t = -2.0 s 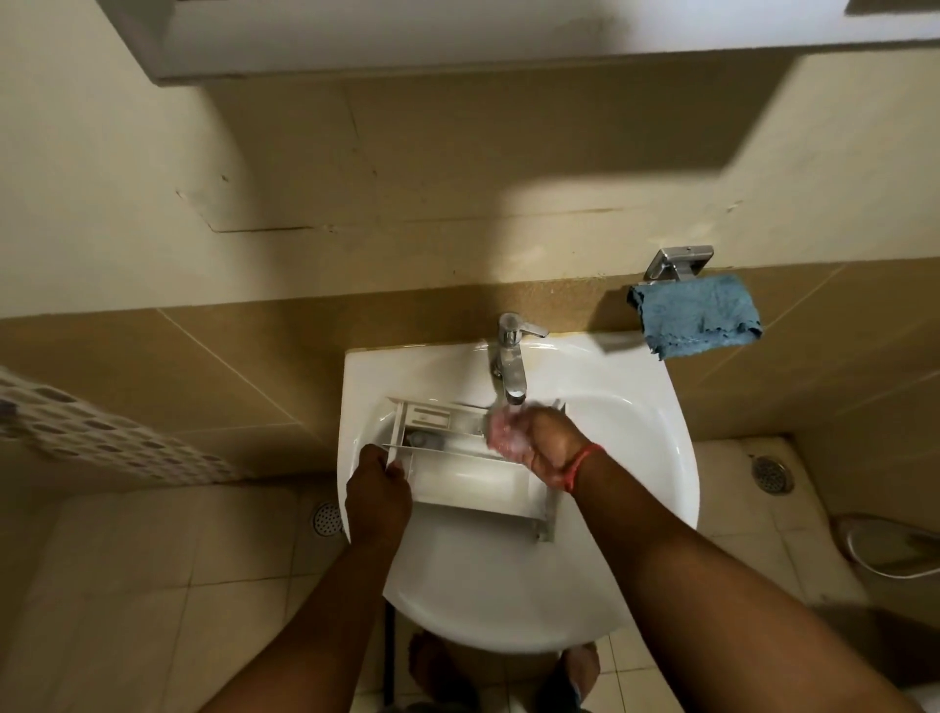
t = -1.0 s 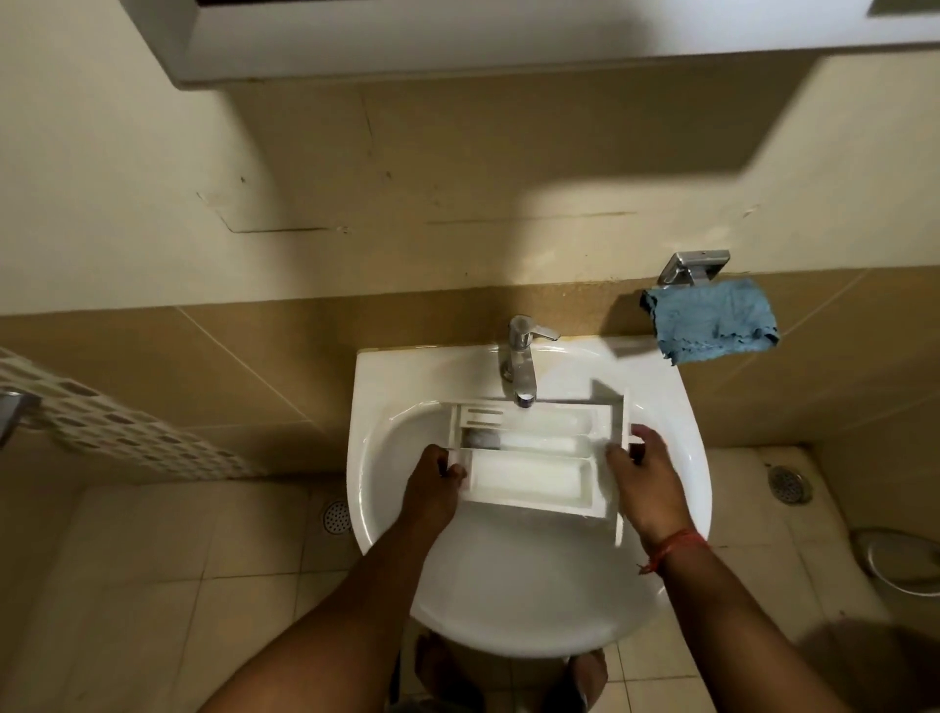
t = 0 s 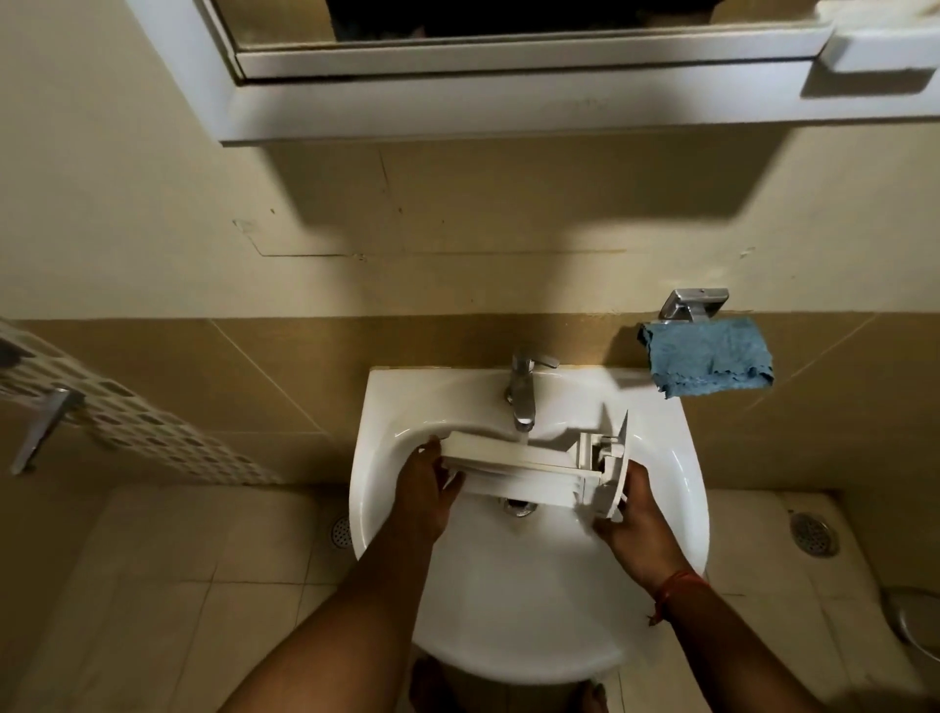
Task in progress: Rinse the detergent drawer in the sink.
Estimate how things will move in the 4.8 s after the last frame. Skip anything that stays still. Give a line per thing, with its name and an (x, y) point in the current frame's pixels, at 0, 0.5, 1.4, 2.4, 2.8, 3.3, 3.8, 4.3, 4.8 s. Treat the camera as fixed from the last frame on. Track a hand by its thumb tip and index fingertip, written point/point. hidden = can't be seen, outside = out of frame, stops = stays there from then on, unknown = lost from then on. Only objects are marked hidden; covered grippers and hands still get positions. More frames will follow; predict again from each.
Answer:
white detergent drawer: (535, 470) (531, 494) (530, 507) (536, 505) (531, 506) (533, 505) (523, 502) (523, 500) (513, 499)
left hand: (440, 440)/(442, 439) (431, 483)/(442, 471) (461, 502)/(451, 474) (453, 478)/(453, 480) (458, 482)/(456, 483) (457, 480)/(456, 475) (444, 475)/(451, 474) stops
right hand: (589, 524)/(597, 466) (604, 500)/(591, 482) (600, 495)/(610, 468) (471, 509)/(467, 464) (511, 440)/(495, 433) (496, 530)/(529, 476) (527, 469)/(507, 470) (535, 561)/(508, 501) (524, 417)/(514, 405)

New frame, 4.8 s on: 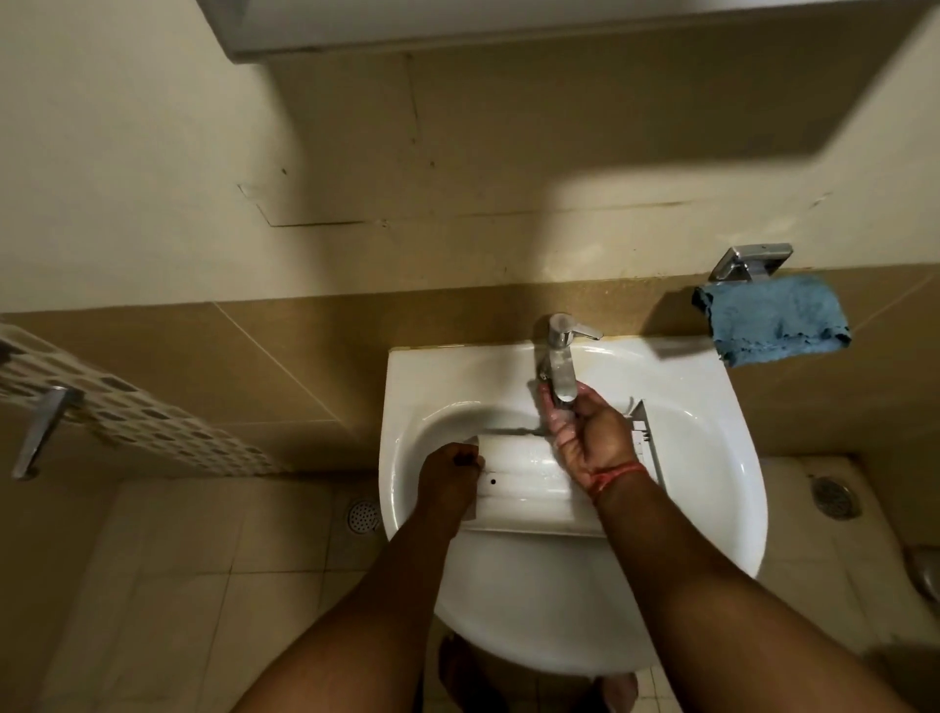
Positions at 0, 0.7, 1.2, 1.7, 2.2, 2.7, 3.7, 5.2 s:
white detergent drawer: (555, 482) (554, 481) (559, 479) (607, 486) (593, 459) (554, 486) (560, 490) (574, 492)
left hand: (478, 461)/(484, 454) (474, 457)/(480, 453) (477, 467)/(467, 465) (595, 492)/(553, 424) (510, 399)/(520, 400) (442, 429)/(469, 438) (475, 454)/(481, 437) (493, 448)/(481, 417)
right hand: (566, 395)/(552, 382) (612, 519)/(613, 483) (641, 516)/(639, 483) (692, 482)/(671, 446) (611, 448)/(565, 433) (477, 476)/(462, 467) (523, 398)/(513, 397) (591, 453)/(599, 435)

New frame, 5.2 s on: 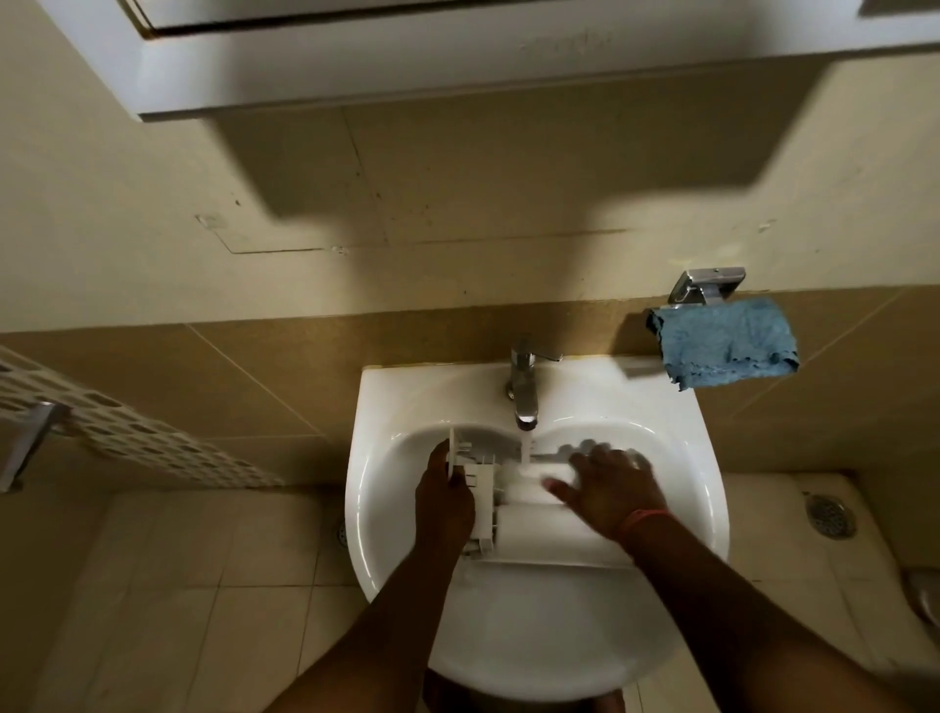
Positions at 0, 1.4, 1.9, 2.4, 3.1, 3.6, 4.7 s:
white detergent drawer: (538, 512) (539, 497) (506, 508) (506, 512) (488, 525) (487, 535) (487, 486)
left hand: (458, 466)/(448, 435) (480, 470)/(492, 487) unknown
right hand: (554, 473)/(567, 454) (532, 496)/(536, 402) (474, 535)/(421, 475) (480, 566)/(416, 564) (577, 617)/(526, 598) (573, 528)/(566, 495) (582, 454)/(555, 485)

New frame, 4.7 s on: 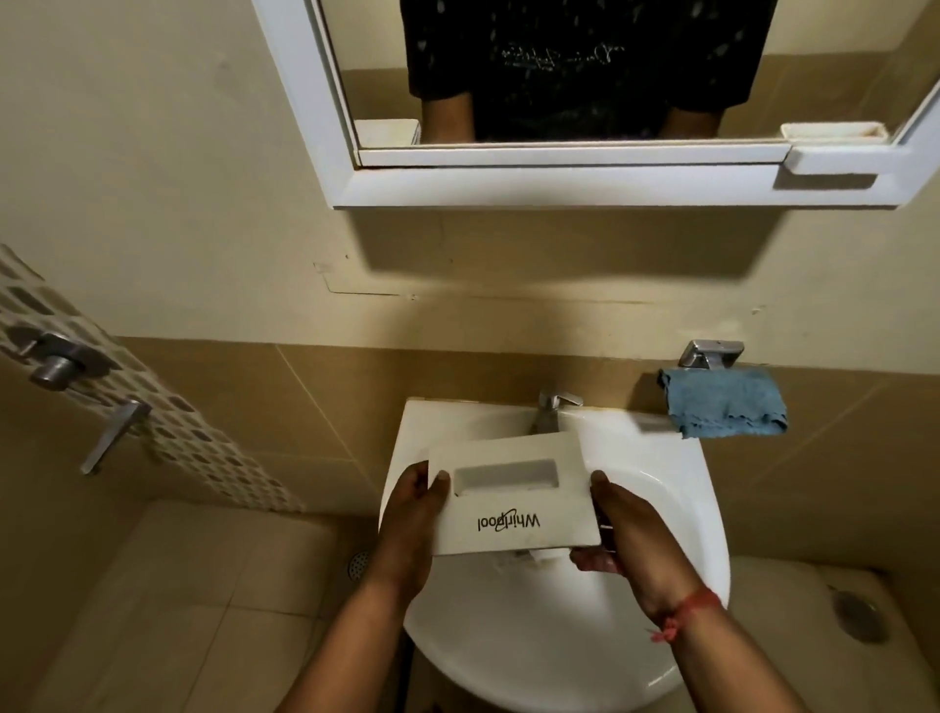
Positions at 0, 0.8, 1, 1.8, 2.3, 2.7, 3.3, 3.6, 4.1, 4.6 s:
white detergent drawer: (513, 500) (481, 508) (485, 494) (522, 487) (528, 499) (567, 523) (572, 505) (533, 509) (550, 505) (600, 517)
left hand: (446, 475)/(452, 466) (399, 480)/(414, 481) (410, 469)/(424, 462) (463, 433)/(478, 429) (446, 459)/(460, 450) (480, 477)/(488, 470) (504, 488)/(503, 443) (472, 490)/(471, 439) (495, 485)/(472, 427) (539, 496)/(508, 442)
right hand: (595, 478)/(570, 505) (536, 488)/(531, 491) (579, 462)/(566, 453) (583, 467)/(622, 451) (536, 407)/(541, 419) (633, 493)/(610, 488) (643, 502)/(633, 465) (603, 507)/(604, 470) (632, 494)/(645, 459) (682, 509)/(696, 453)

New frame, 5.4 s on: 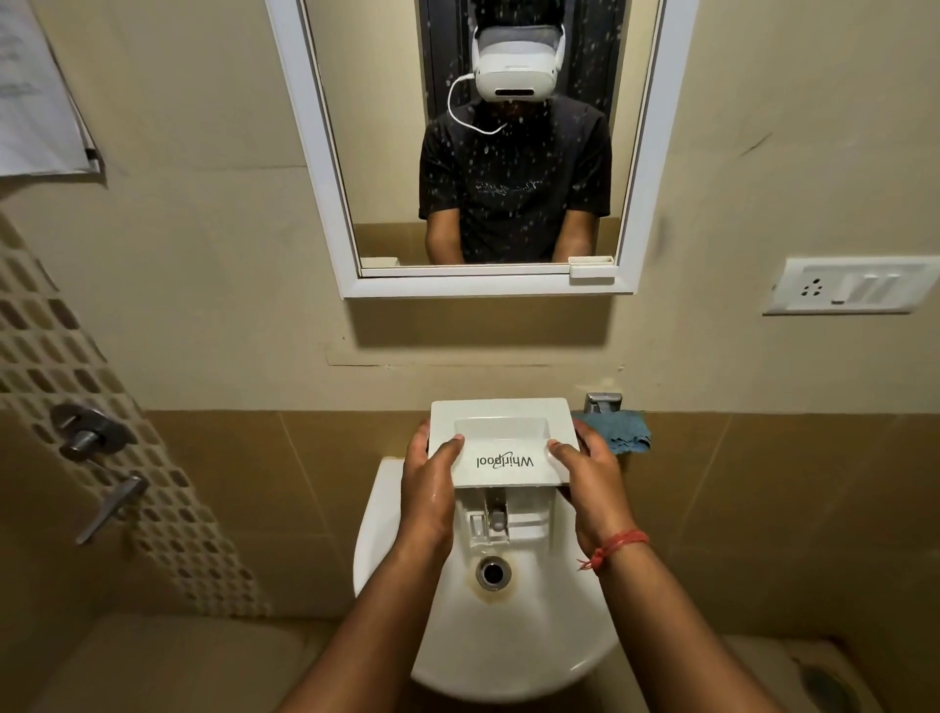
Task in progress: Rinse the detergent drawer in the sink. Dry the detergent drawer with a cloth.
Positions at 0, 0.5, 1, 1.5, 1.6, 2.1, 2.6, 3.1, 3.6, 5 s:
white detergent drawer: (502, 463) (497, 458) (486, 464) (483, 505) (484, 503) (514, 513) (482, 510) (243, 567) outside hidden
blue cloth: (617, 431) (617, 431) (617, 431) (617, 431) (617, 431) (599, 433) (587, 413) (371, 486) outside hidden
left hand: (461, 441)/(444, 417) (458, 432)/(443, 408) (449, 449)/(434, 418) (435, 503)/(430, 470) (436, 500)/(433, 472) (460, 516)/(450, 486) (428, 528)/(409, 501) (147, 634)/(116, 601) unknown
right hand: (550, 447)/(557, 418) (539, 442)/(547, 412) (524, 457)/(539, 424) (521, 496)/(532, 471) (532, 484)/(537, 468) (610, 459)/(601, 423) (589, 409)/(578, 400) (353, 490)/(344, 470) outside unknown

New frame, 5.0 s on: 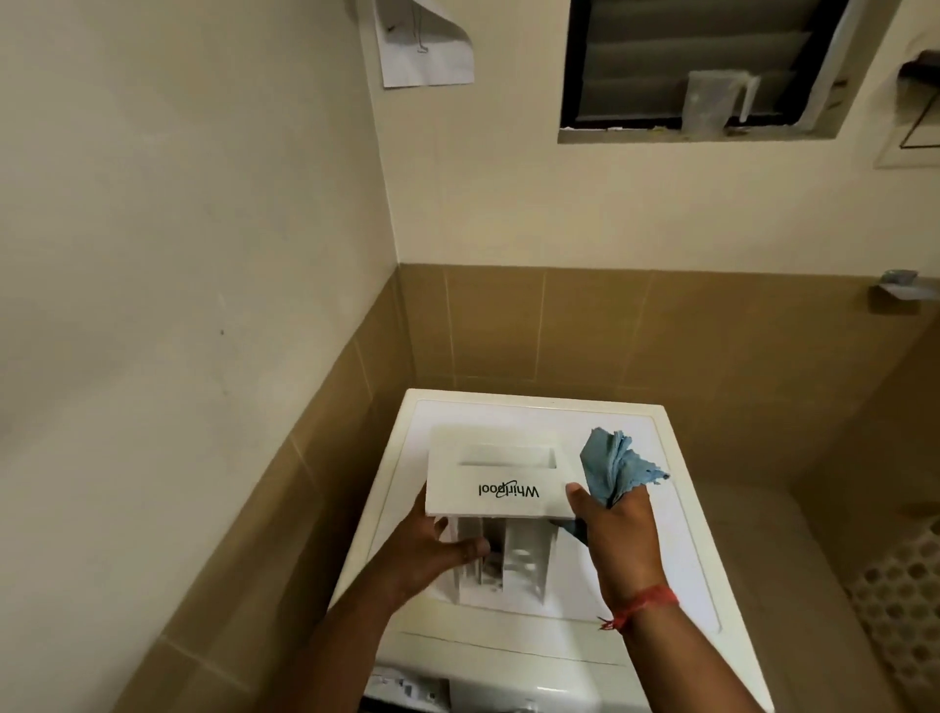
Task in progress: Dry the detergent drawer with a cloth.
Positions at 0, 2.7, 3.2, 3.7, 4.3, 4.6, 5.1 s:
blue cloth: (614, 470) (484, 493) (470, 472) (452, 444) (513, 482) (476, 471) (455, 472)
left hand: (498, 551)/(470, 483) (457, 485)/(485, 479) unknown
right hand: (571, 488)/(592, 454) (440, 532)/(463, 508) unknown

